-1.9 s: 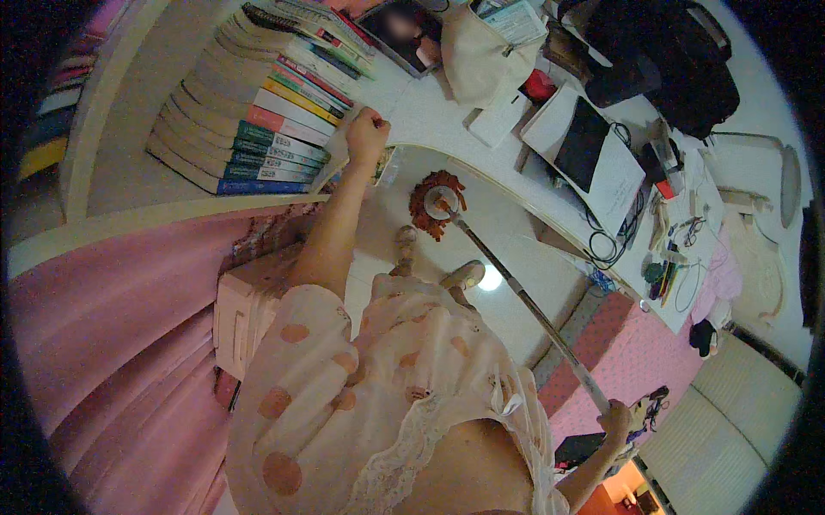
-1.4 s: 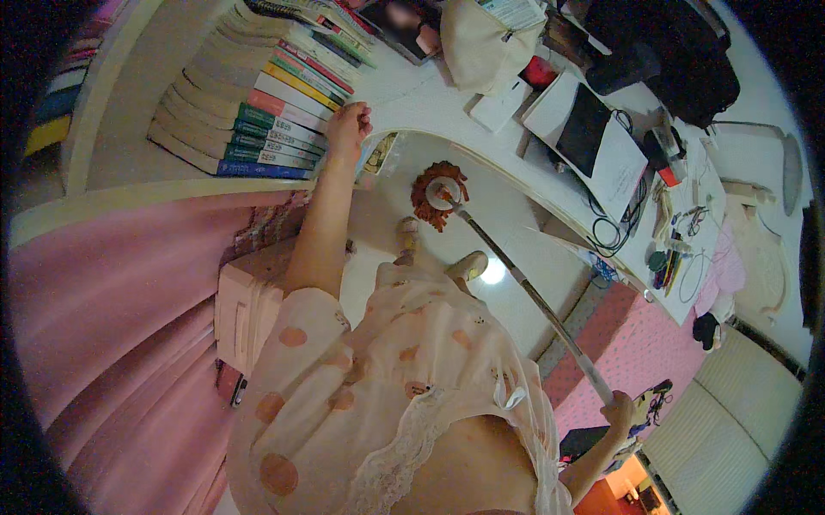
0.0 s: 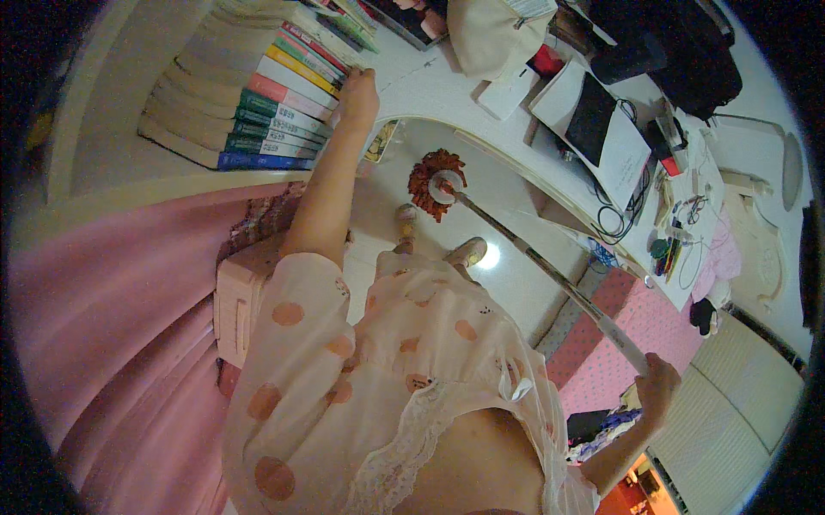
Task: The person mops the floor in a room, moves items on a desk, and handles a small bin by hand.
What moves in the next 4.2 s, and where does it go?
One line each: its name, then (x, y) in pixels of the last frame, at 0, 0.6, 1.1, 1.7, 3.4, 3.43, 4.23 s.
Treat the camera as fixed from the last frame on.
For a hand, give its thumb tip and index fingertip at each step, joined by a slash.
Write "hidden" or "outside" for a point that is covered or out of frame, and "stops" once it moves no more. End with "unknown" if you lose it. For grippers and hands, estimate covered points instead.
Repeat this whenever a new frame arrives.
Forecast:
spin mop with metal handle and red-brown head: (535, 257) (528, 259) (530, 259) (530, 259) (534, 253) (534, 253) (562, 246)
left hand: (367, 82)/(371, 73) (423, 72)/(420, 63) (419, 69)/(417, 63) (420, 66)/(415, 62) (407, 54)/(408, 51) (405, 52)/(406, 49) (413, 55)/(411, 49)
right hand: (645, 379)/(649, 363) (628, 388)/(631, 382) (626, 393)/(632, 380) (628, 392)/(633, 380) (640, 381)/(639, 375) (641, 380)/(640, 374) (675, 338)/(674, 322)

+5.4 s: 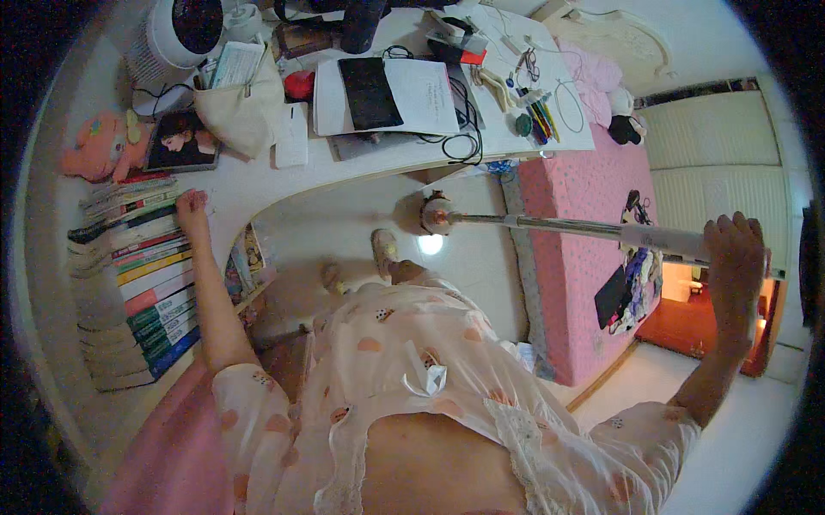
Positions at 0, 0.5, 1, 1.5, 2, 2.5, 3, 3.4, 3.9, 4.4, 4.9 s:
spin mop with metal handle and red-brown head: (561, 225) (532, 148) (542, 121) (542, 121) (509, 98) (504, 153) (495, 188) (486, 180) (428, 152) stops
left hand: (195, 195)/(192, 190) (200, 195)/(198, 192) (208, 178)/(209, 176) (198, 180)/(193, 179) (213, 184)/(210, 179) (207, 184)/(203, 180) (206, 181)/(202, 178) (205, 182)/(198, 178) (207, 181)/(202, 172) (213, 187)/(208, 179) (206, 184)/(202, 178)
right hand: (717, 239)/(718, 237) (564, 99)/(562, 96) (546, 103)/(527, 65) (472, 150)/(481, 128) (481, 106)/(508, 92) (514, 118)/(516, 134) (500, 151)/(508, 162) (495, 143)/(515, 141) (311, 159)/(305, 146) (217, 179)/(208, 176) (214, 179)/(211, 175)

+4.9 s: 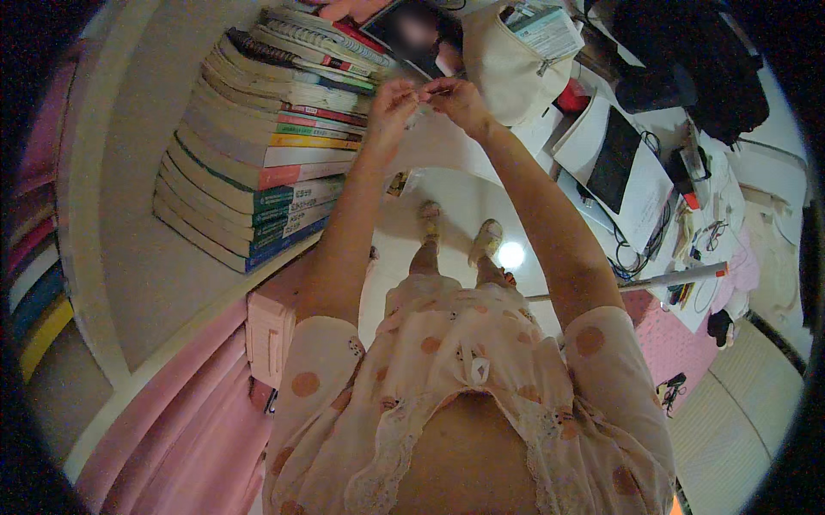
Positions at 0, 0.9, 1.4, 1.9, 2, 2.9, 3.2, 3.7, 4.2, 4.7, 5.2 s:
thin necklace with small pendant: (421, 98) (415, 91) (418, 93) (418, 90) (421, 91) (379, 134) (384, 137) (374, 158) (380, 168) (414, 166) (422, 162)
left hand: (414, 97)/(412, 87) (408, 100)/(404, 92) (395, 103)/(394, 102) (390, 119)/(390, 115) (390, 120)/(391, 118) (368, 123)/(381, 120) (361, 123)/(379, 120) (360, 151)/(370, 144) (366, 161)/(378, 151) (367, 159)/(391, 148) (364, 154)/(402, 136)
right hand: (423, 98)/(421, 90) (433, 85)/(430, 84) (442, 75)/(442, 75) (459, 49)/(451, 49) (463, 47)/(456, 44) (492, 11)/(486, 17) (496, 13)/(482, 19) (421, 83)/(417, 87) (435, 95)/(433, 83) (449, 167)/(446, 161) (442, 162)/(440, 153)

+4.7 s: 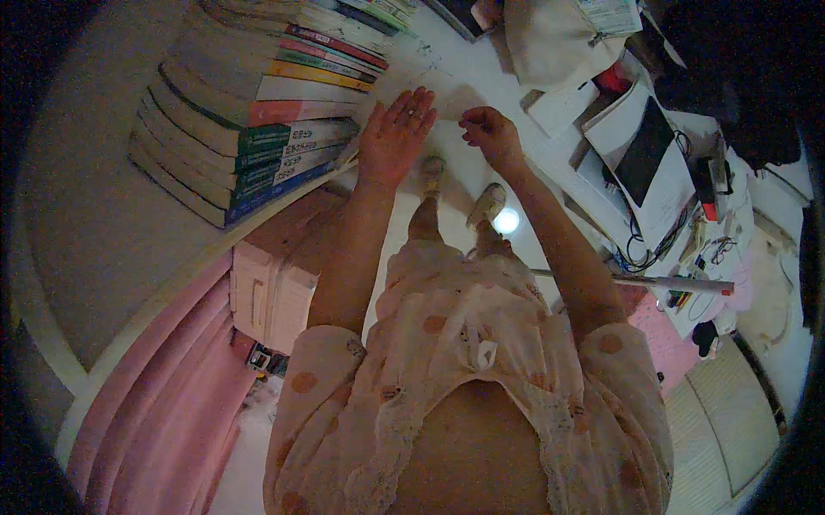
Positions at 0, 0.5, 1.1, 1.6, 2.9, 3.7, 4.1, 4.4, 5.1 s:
thin necklace with small pendant: (432, 117) (441, 114) (430, 114) (438, 101) (424, 77) (423, 81) (425, 70) (426, 61) (414, 66)
left hand: (380, 103)/(409, 94) (377, 97)/(423, 83) (397, 101)/(425, 84) (425, 108)/(426, 100) (399, 84)/(407, 85) (399, 90)/(405, 90) (393, 81)/(397, 79) (384, 70)/(385, 66) (376, 88)/(375, 82)
right hand: (469, 124)/(466, 117) (465, 117)/(462, 107) (438, 120)/(439, 121) (454, 97)/(455, 93) (448, 71)/(453, 66) (447, 76)/(452, 72) (454, 68)/(457, 63) (470, 64)/(475, 59) (450, 59)/(452, 54)

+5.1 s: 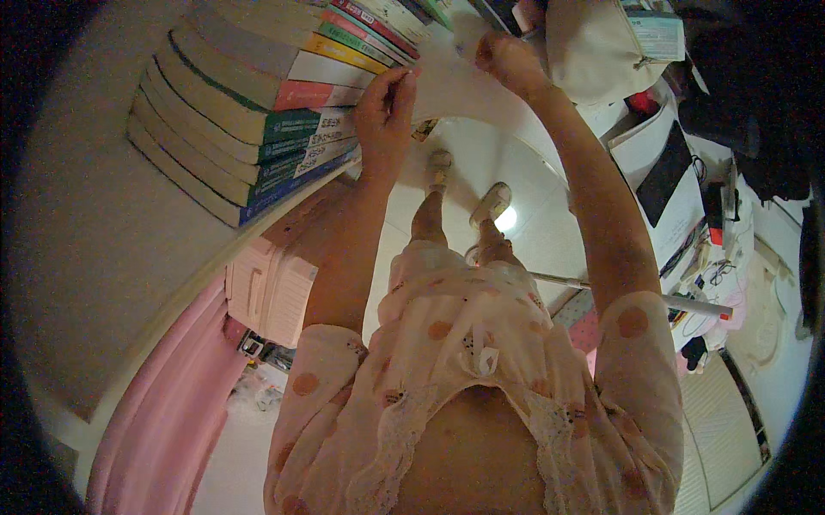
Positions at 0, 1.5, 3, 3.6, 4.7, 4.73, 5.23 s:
thin necklace with small pendant: (449, 59) (456, 61) (450, 61) (472, 30) (656, 143) (662, 145) (709, 219)
left hand: (412, 79)/(410, 72) (416, 88)/(414, 81) (422, 87)/(421, 83) (416, 64)/(417, 59) (627, 118)/(635, 125) (632, 121)/(640, 128) (696, 213)/(692, 201)
right hand: (482, 56)/(484, 51) (493, 52)/(499, 49) (481, 47)/(486, 47) (562, 5)/(547, 1) (713, 179)/(687, 151) (717, 184)/(692, 155) (735, 217)/(715, 185)

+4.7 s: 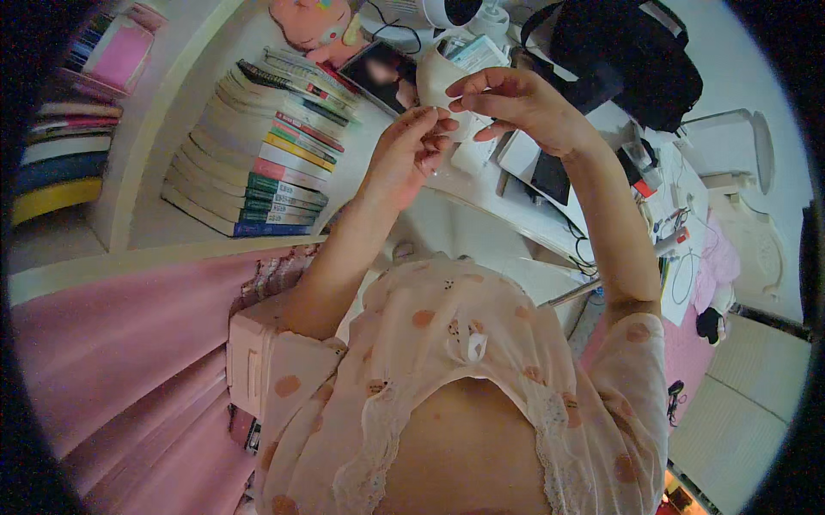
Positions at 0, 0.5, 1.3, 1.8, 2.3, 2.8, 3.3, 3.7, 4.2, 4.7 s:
thin necklace with small pendant: (446, 112) (497, 124) (492, 108) (518, 125) (528, 128) (530, 127) (537, 129) (544, 132) (554, 144) (556, 143)
left hand: (430, 114)/(443, 116) (487, 129)/(491, 128) (477, 111)/(475, 103) (506, 126)/(503, 123) (514, 124)/(515, 124) (511, 121)/(515, 124) (519, 130)/(526, 131) (524, 135)/(532, 135) (534, 148)/(546, 152) (534, 146)/(545, 149)
right hand: (470, 100)/(462, 103) (489, 103)/(477, 103) (513, 140)/(502, 109) (536, 136)/(537, 122) (541, 134)/(538, 128) (546, 136)/(543, 130) (555, 139)/(552, 132) (562, 145)/(560, 136) (575, 155)/(572, 145) (573, 153)/(569, 144)

